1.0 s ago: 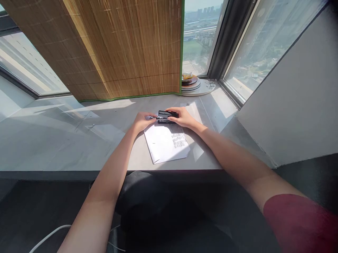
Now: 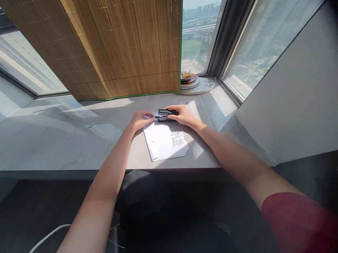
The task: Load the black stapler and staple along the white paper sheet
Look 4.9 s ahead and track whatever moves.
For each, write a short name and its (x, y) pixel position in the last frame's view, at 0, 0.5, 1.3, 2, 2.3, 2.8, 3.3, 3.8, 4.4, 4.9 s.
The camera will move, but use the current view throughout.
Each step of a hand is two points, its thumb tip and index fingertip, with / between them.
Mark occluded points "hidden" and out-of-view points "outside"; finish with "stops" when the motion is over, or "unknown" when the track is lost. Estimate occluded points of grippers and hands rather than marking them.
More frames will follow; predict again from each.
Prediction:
black stapler: (167, 115) (167, 116) (163, 122) (199, 142) (196, 152) (195, 153) (187, 151) (186, 152) (204, 146) (157, 130)
white paper sheet: (165, 138) (165, 138) (165, 138) (162, 132) (162, 132) (162, 135) stops
left hand: (155, 119)/(154, 118) (156, 120)/(153, 118) (161, 125)/(159, 118) (176, 136)/(177, 133) (189, 149)/(185, 136) (189, 151)/(185, 135) (191, 154)/(187, 136) (191, 154)/(188, 137) (191, 154)/(188, 137) (138, 125)/(141, 133)
right hand: (167, 116)/(164, 112) (167, 116)/(164, 112) (163, 123)/(160, 116) (208, 136)/(205, 129) (201, 142)/(196, 135) (201, 141)/(195, 133) (199, 140)/(189, 134) (199, 140)/(188, 135) (206, 133)/(206, 126) (162, 127)/(164, 127)

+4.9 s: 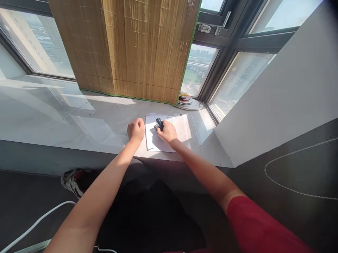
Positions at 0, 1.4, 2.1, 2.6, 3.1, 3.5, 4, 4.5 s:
black stapler: (160, 126) (136, 126) (136, 126) (136, 126) (156, 132) (157, 132) (157, 131) (158, 128)
left hand: (141, 121)/(142, 128) (170, 144)/(167, 150) (160, 135)/(158, 144) (143, 131)/(147, 129) (141, 134)/(146, 130) (141, 131)/(145, 125) (134, 124)/(137, 124) unknown
right hand: (160, 128)/(161, 128) (140, 115)/(142, 111) (137, 117)/(141, 111) (158, 113)/(157, 112) (159, 133)/(156, 128) (165, 124)/(164, 129) (169, 122)/(166, 130) (161, 129)/(161, 129)

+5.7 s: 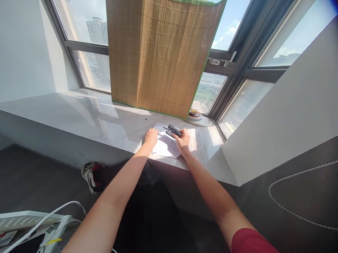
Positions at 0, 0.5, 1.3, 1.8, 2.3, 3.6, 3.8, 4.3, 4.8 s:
black stapler: (174, 131) (172, 133) (169, 137) stops
left hand: (156, 133)/(158, 135) (156, 132)/(158, 132) (164, 135)/(167, 137) (166, 135)/(168, 137) (159, 129)/(160, 132) (148, 126)/(152, 127) (154, 125)/(156, 127) (159, 130)/(158, 130) (157, 130)/(159, 128)
right hand: (174, 134)/(178, 134) (171, 135)/(176, 136) (166, 137)/(165, 138) (167, 136)/(167, 139) (185, 124)/(187, 124) (169, 130)/(171, 131) (165, 136)/(168, 133) stops

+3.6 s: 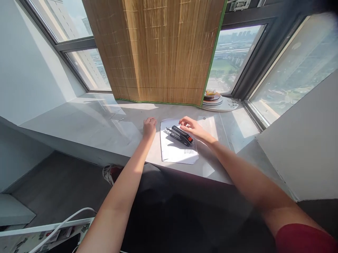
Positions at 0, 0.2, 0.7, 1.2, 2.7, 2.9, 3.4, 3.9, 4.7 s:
black stapler: (181, 136) (180, 136) (181, 136) (181, 136) (186, 134) (188, 133) (176, 137) (207, 137) (205, 149)
left hand: (154, 123)/(159, 123) (159, 122)/(162, 124) (166, 128)/(166, 127) (164, 127)/(166, 125) (169, 132)/(171, 132) (171, 134)/(172, 131) (173, 142)/(173, 132) (177, 140)/(178, 141) (192, 164)/(201, 159)
right hand: (179, 128)/(181, 127) (175, 136)/(178, 130) (175, 135)/(178, 131) (175, 134)/(178, 131) (184, 133)/(182, 129) (186, 132)/(182, 129) (175, 136)/(170, 133) (206, 134)/(200, 130) (207, 148)/(199, 143)

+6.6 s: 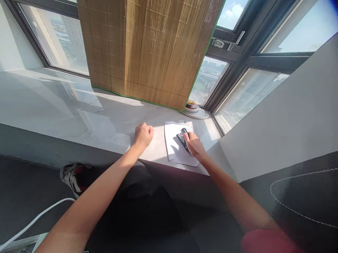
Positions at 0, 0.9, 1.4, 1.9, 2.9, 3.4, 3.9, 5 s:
black stapler: (184, 139) (165, 136) (165, 136) (165, 136) hidden hidden (165, 134) (169, 135)
left hand: (150, 127)/(148, 134) (166, 146)/(160, 151) (166, 147)/(161, 151) (157, 128)/(162, 136) (143, 127)/(150, 125) (132, 131)/(143, 125) (136, 131)/(142, 125) (145, 129)/(154, 127)
right hand: (186, 134)/(185, 136) (140, 118)/(143, 122) (161, 121)/(163, 117) (169, 119)/(167, 118) unknown

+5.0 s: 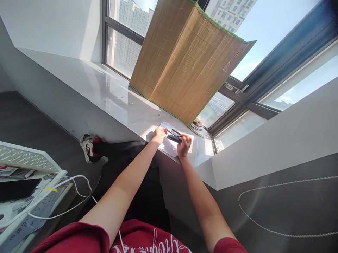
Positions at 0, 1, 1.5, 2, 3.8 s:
left hand: (159, 126)/(165, 127) (162, 126)/(163, 123) (172, 128)/(172, 127) (181, 136)/(179, 133) (165, 118)/(164, 124)
right hand: (182, 142)/(178, 140) (176, 140)/(180, 141) (178, 137)/(181, 136) (176, 138)/(177, 137) (193, 135)/(194, 136)

